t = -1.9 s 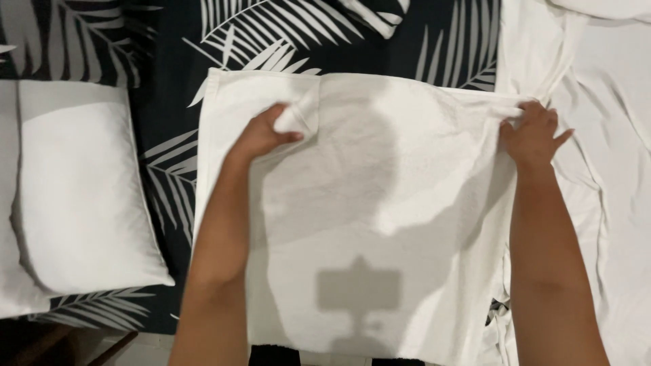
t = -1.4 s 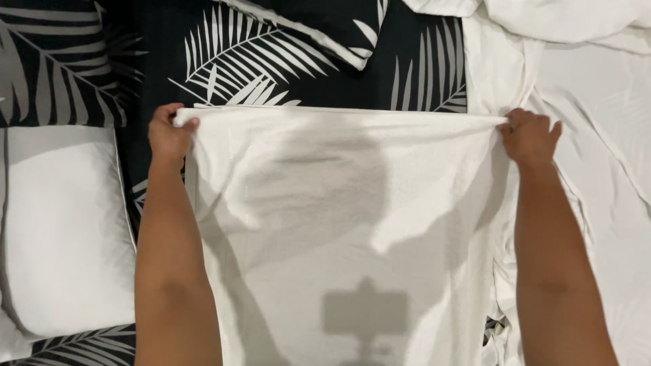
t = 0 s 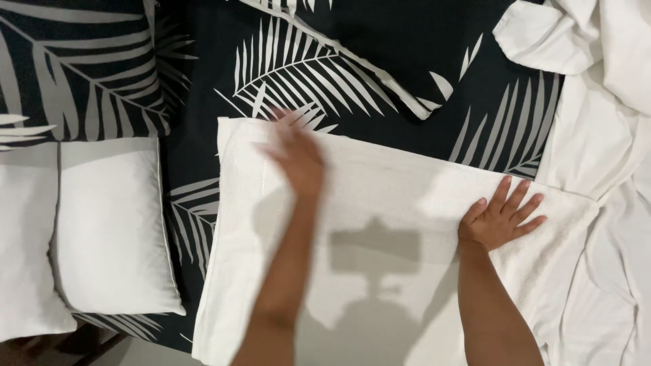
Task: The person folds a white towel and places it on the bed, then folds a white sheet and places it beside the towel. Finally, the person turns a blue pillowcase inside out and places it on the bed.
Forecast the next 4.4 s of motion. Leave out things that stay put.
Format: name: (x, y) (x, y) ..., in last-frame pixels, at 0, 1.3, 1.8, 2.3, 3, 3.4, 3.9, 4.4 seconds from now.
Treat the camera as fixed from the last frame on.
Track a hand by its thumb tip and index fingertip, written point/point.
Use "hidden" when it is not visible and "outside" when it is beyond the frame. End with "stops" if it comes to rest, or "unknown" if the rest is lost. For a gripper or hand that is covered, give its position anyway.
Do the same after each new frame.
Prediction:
white towel: (376, 259) (345, 237) (353, 254) (347, 264) (335, 262) (318, 270) (329, 256) (341, 264)
left hand: (313, 140)/(295, 117) (217, 179)/(233, 180) (232, 218)/(220, 215) (253, 275)/(247, 259) outside (187, 352)/(185, 348) (243, 287)/(235, 275) (230, 152)/(209, 136)
right hand: (487, 197)/(510, 174) (494, 184)/(517, 163) (284, 204)/(305, 165) (270, 232)/(260, 233) (385, 110)/(383, 93) (301, 102)/(298, 95) (414, 149)/(428, 130) (433, 158)/(437, 139)

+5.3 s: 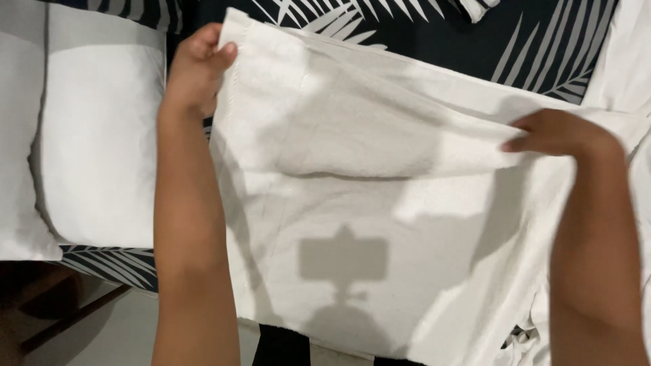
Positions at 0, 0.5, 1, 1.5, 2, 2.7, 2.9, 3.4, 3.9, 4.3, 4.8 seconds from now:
white towel: (387, 198) (398, 198) (405, 199) (399, 193) (376, 189) (364, 201) (377, 208) (378, 212) (377, 228) (379, 209) (379, 209)
left hand: (239, 43)/(241, 34) (252, 45)/(253, 47) (250, 38)/(245, 42) (323, 120)/(315, 92) (380, 274)/(380, 252) (346, 266)/(342, 239) (231, 254)/(214, 236) (208, 256)/(193, 259) (207, 293)/(198, 290) (383, 276)/(376, 247) (253, 169)/(233, 141)

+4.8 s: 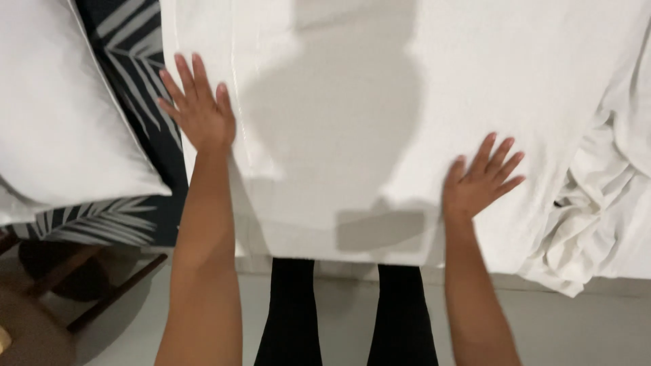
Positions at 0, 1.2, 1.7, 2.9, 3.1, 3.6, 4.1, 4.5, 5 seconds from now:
white towel: (376, 127) (376, 127) (376, 127) (376, 127) (376, 127) (373, 105) (395, 128) (401, 147) (369, 164)
left hand: (223, 83)/(196, 56) outside (490, 77)/(492, 38) (422, 52)/(425, 10) (421, 48)/(425, 7) (425, 26)/outside (309, 42)/(329, 25) (214, 84)/(218, 72) (228, 228)/(212, 223)
right hand: (462, 149)/(491, 129) (494, 57)/(509, 27) (488, 55)/(503, 24) (464, 68)/(484, 36) (517, 24)/outside outside (603, 166)/(619, 153) (611, 252)/(622, 242) (507, 245)/(512, 241)

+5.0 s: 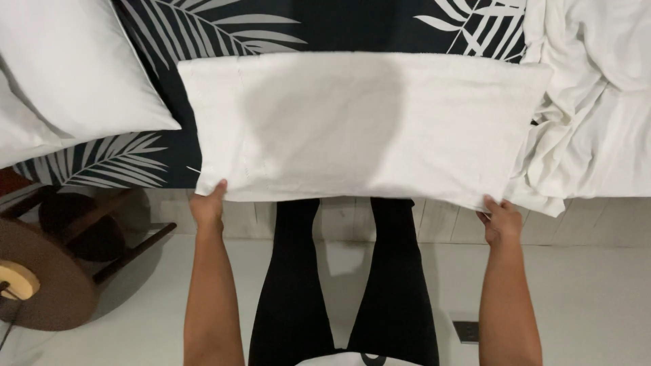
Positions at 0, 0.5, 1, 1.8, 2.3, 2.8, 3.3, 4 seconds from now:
white towel: (356, 127) (356, 136) outside (377, 61) (384, 56) (366, 49) stops
left hand: (224, 181)/(209, 180) (229, 169)/(215, 163) outside (188, 88)/(187, 91) (209, 113)/(184, 108) (438, 105)/(449, 70) (223, 68)/(204, 45) (487, 64)/(494, 28)
right hand: (486, 197)/(492, 196) (489, 193)/(502, 189) outside (556, 132)/(563, 134) (520, 145)/(540, 143) (476, 89)/(505, 69) (314, 95)/(314, 65) (500, 31)/(524, 11)

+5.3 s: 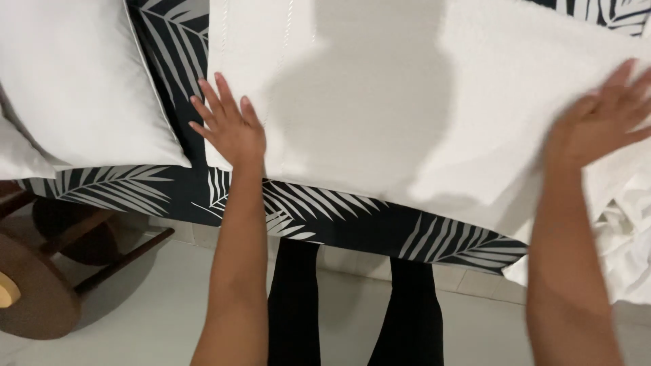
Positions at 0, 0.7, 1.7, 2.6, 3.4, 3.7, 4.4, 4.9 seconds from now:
white towel: (407, 107) (403, 106) (589, 125) (558, 123) (576, 133) (576, 133) (576, 133) (615, 145)
left hand: (248, 95)/(223, 73) (234, 103)/(204, 82) (565, 208)/(580, 156) (514, 136)/(511, 102) (506, 51)/(510, 10) (499, 59)/(503, 20) (439, 148)/(435, 114) (576, 201)/(575, 126)
right hand: (595, 90)/(634, 58) (516, 160)/(560, 142) (624, 186)/(575, 162) (613, 86)/(607, 79) (558, 122)/(597, 91) (538, 77)/(567, 42) (546, 152)/(583, 128) (557, 196)/(557, 170)

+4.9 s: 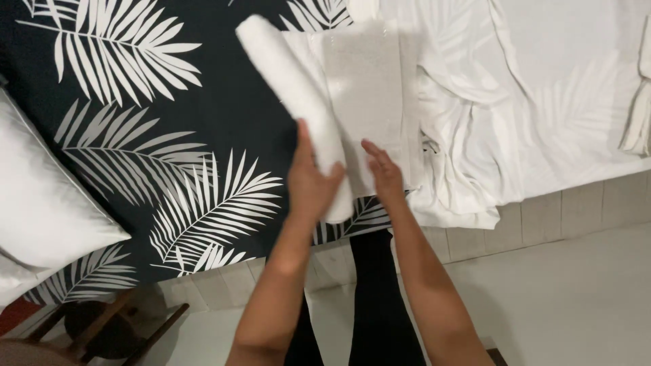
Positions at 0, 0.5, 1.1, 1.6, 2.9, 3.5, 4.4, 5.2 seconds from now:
white towel: (341, 117) (383, 108) (378, 104) (384, 111) (611, 105) stops
dark blue leaf-print pillowcase: hidden hidden hidden hidden outside outside outside (199, 109)
crumpled white sheet: (519, 102) (519, 102) (519, 102) (519, 102) (483, 44) outside outside outside
left hand: (338, 164)/(295, 118) (426, 153)/(423, 117) (421, 157)/(429, 129) (375, 120)/(359, 115) (431, 160)/(439, 131) (280, 68)/(275, 58) outside (226, 202)/(250, 192)
right hand: (364, 161)/(365, 140) (427, 152)/(432, 132) (412, 168)/(427, 156) (420, 168)/(420, 160) (472, 137)/(520, 104) (332, 105)/(368, 38) (345, 106)/(396, 46) (326, 193)/(328, 187)

